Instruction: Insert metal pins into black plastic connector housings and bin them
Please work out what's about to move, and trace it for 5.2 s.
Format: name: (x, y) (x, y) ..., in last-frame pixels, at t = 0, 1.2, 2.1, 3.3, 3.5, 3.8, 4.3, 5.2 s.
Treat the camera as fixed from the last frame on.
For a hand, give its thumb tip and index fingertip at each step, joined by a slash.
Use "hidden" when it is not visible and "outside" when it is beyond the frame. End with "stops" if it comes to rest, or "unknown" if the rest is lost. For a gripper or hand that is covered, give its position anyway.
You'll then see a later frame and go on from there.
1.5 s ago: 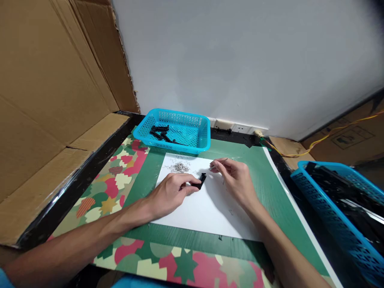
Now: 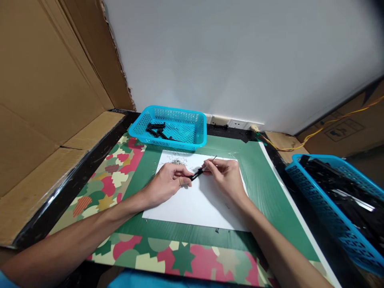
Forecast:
black plastic connector housing: (196, 174) (185, 156) (191, 168) (193, 188) (193, 188) (193, 188) (196, 187) (200, 173)
left hand: (192, 181)/(195, 179) (185, 158)/(186, 159) (186, 161)/(189, 166) (191, 166)/(193, 179) (191, 166)/(194, 179) (191, 167)/(194, 179) (191, 168)/(194, 177) (191, 176)/(197, 170)
right hand: (205, 162)/(204, 171) (223, 161)/(224, 164) (222, 168)/(219, 168) (191, 174)/(193, 175) (192, 173)/(194, 174) (193, 173)/(194, 174) (193, 173)/(190, 174) (204, 173)/(201, 176)

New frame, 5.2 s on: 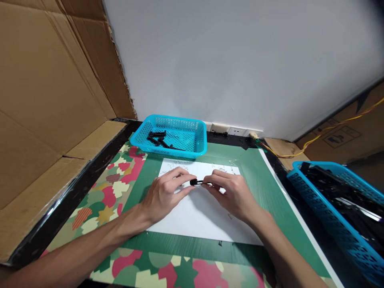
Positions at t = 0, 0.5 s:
left hand: (193, 186)/(198, 179) (193, 191)/(195, 186)

